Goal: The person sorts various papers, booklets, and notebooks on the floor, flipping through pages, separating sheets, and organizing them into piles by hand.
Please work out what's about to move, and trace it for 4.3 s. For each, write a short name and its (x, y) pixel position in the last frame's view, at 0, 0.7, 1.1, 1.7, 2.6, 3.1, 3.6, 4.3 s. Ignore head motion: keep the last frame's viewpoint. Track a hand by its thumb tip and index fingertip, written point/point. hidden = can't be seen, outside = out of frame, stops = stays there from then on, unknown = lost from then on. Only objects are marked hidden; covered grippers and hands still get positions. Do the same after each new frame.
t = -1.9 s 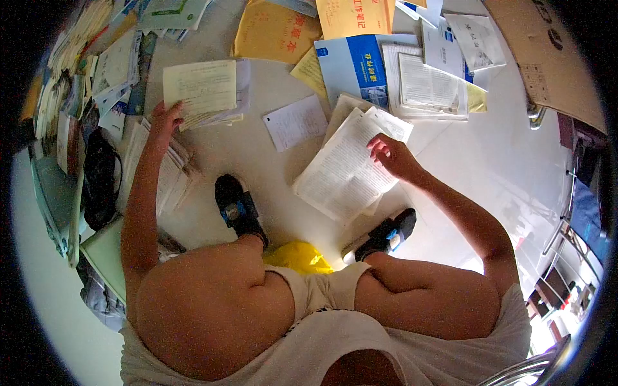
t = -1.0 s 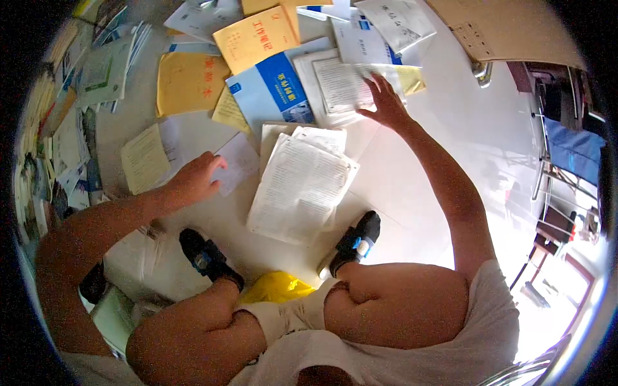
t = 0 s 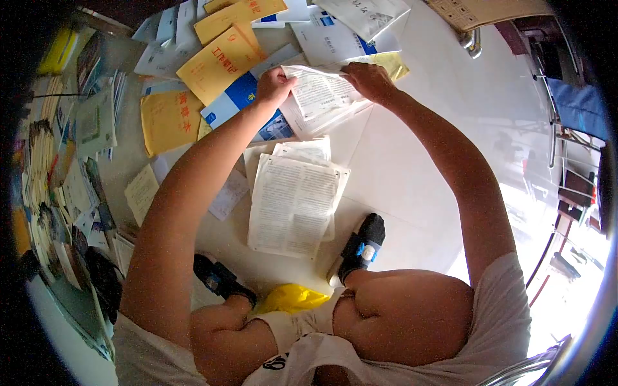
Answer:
stack of printed exam papers: (295, 201) (295, 201) (295, 201) (295, 201) (288, 198) (291, 193) (305, 193) (313, 179)
long folded exam sheet: (320, 91) (318, 140) (310, 187) (291, 210) (288, 220) (292, 205) (304, 209) (321, 189)
left hand: (294, 79)/(291, 78) (273, 123)/(272, 122) (264, 193)/(260, 191) (255, 222)/(241, 208) (262, 222)/(253, 215) (267, 200)/(251, 200) (268, 205)/(245, 170) (283, 177)/(280, 168)
right hand: (344, 77)/(343, 70) (360, 59)/(357, 49) (347, 110)/(344, 100) (331, 168)/(338, 156) (320, 213)/(321, 191) (315, 188)/(337, 174) (325, 193)/(324, 173) (366, 163)/(368, 150)

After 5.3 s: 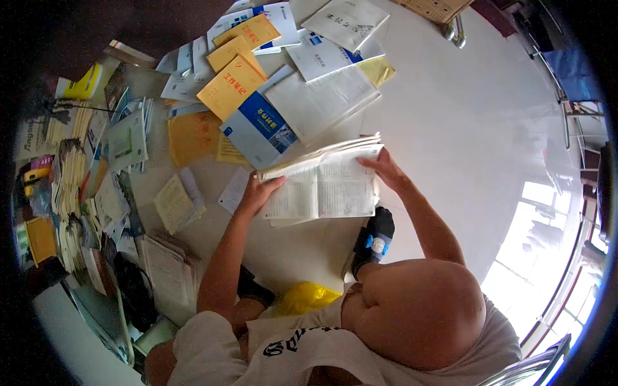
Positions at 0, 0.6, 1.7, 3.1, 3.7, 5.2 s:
stack of printed exam papers: (319, 181) (329, 164) (335, 153) (326, 173) (327, 173) (314, 191)
white answer booklet: (346, 22) (346, 22) (346, 22) (334, 18) (335, 7) (410, 123)
left hand: (284, 179)/(285, 172) (290, 175)/(291, 166) (330, 187)/(339, 165) (313, 181)/(311, 176) (315, 183)/(312, 180) (297, 202)/(295, 197)
right hand: (359, 160)/(362, 141) (367, 161)/(364, 153) (376, 144)/(369, 141) (342, 51)/(347, 31) (359, 20)/(335, 5) (393, 91)/(399, 90)

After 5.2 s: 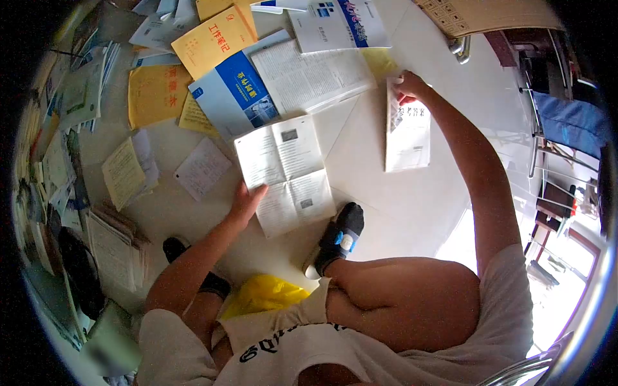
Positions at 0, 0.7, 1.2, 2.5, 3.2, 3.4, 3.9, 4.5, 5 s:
stack of printed exam papers: (285, 176) (273, 191) (274, 190) (274, 194) (275, 191) (268, 209) stops
white answer booklet: (408, 125) (420, 119) stops
white answer booklet with QR code on back: (315, 77) (315, 77) (338, 59) (322, 112) (369, 100) (355, 115) (316, 144) (326, 136) (311, 111)
left hand: (265, 186)/(262, 179) (256, 205)/(255, 200) (256, 202)/(255, 197) (255, 202)/(253, 195) (252, 199)/(243, 191) (272, 179)/(254, 153) (283, 142)/(295, 135) (241, 99)/(252, 98) (232, 109)/(249, 101)
right hand: (393, 87)/(398, 87) (284, 121)/(268, 91) (358, 52)/(357, 44) (338, 82)/(337, 76) (410, 84)/(412, 80) (395, 96)/(393, 92) (337, 124)/(331, 123) (400, 95)/(386, 92) (382, 87)/(347, 78)

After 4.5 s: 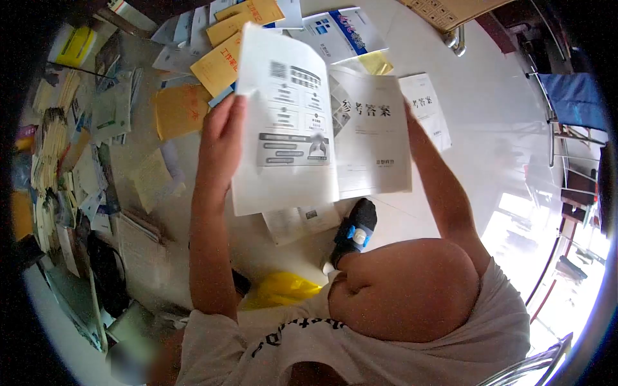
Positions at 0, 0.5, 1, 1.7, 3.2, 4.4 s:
white answer booklet with QR code on back: (323, 130) (298, 104) (324, 146) (291, 188) (285, 191) hidden
white printed text sheet: (288, 97) (288, 97) (288, 97) (288, 97) (306, 83) (295, 188)
left hand: (241, 98)/(251, 99) (237, 108)/(252, 103) (342, 169)/(299, 126) (271, 205)/(269, 193) (290, 198)/(271, 181) (267, 198)/(250, 193)
right hand: (394, 90)/(382, 91) (350, 76)/(326, 76) (304, 144)/(301, 136) (313, 172)/(311, 162) (315, 84)/(313, 68) (317, 164)/(323, 161)

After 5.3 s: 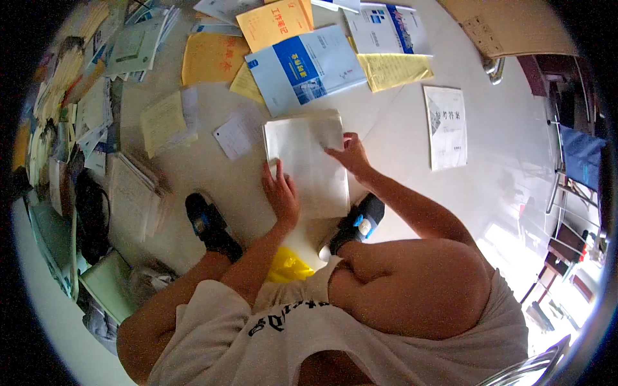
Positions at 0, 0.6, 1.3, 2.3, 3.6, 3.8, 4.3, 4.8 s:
stack of printed exam papers: (307, 166) (306, 166) (180, 163) (123, 184) (122, 214) (127, 205) (153, 147) (177, 124)
white printed text sheet: (308, 166) (306, 166) (193, 156) (130, 181) (125, 212) hidden hidden hidden
white booklet with black title: hidden (92, 111) (92, 111) (91, 112) (127, 64) (173, 120) hidden hidden
left hand: (289, 178)/(278, 162) (287, 178)/(276, 159) (146, 217)/(153, 186) (123, 196)/(129, 192) (120, 236)/(126, 225) (124, 233)/(130, 220) (138, 162)/(144, 151) (157, 146)/(146, 148)
right hand: (325, 153)/(344, 136) (322, 167)/(324, 156) (197, 140)/(208, 118) (88, 131)/(84, 121) (113, 123)/(98, 119) (171, 175)/(159, 165) (157, 122)/(168, 113) (189, 107)/(202, 91)

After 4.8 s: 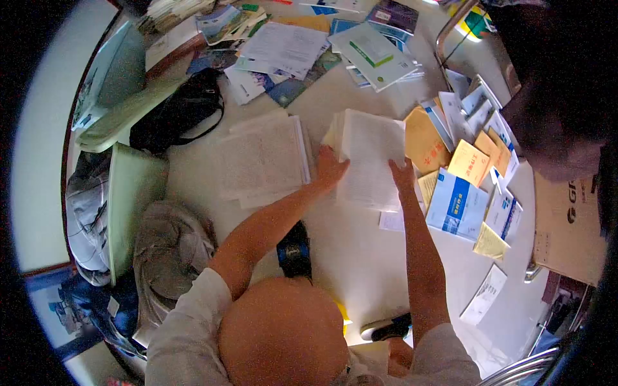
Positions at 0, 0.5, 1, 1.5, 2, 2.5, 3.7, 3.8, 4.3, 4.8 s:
stack of printed exam papers: (369, 160) (387, 176) (355, 231) (360, 215) (349, 235) stops
white printed forms: (283, 49) (283, 49) (283, 49) (283, 49) (283, 49) (283, 49) (284, 21) (289, 17) (338, 16) (344, 13)
light teal textbook: hidden hidden hidden hidden hidden hidden (263, 50) (263, 50) (272, 39) (269, 26)
left hand: (349, 160)/(331, 147) (353, 186)/(341, 161) (334, 222)/(342, 207) (338, 235)/(335, 223) (320, 253)/(321, 246) (292, 147)/(291, 128) (286, 129)/(281, 113) (272, 92)/(266, 85) (269, 61)/(264, 59) (271, 25)/(270, 31)
right hand: (388, 160)/(401, 158) (394, 192)/(402, 180) (367, 225)/(367, 214) (371, 238)/(378, 222) (373, 244)/(380, 245) (335, 95)/(342, 81) (303, 35)/(302, 25) (306, 31)/(307, 20) (356, 25)/(364, 19) (360, 24)/(369, 18)

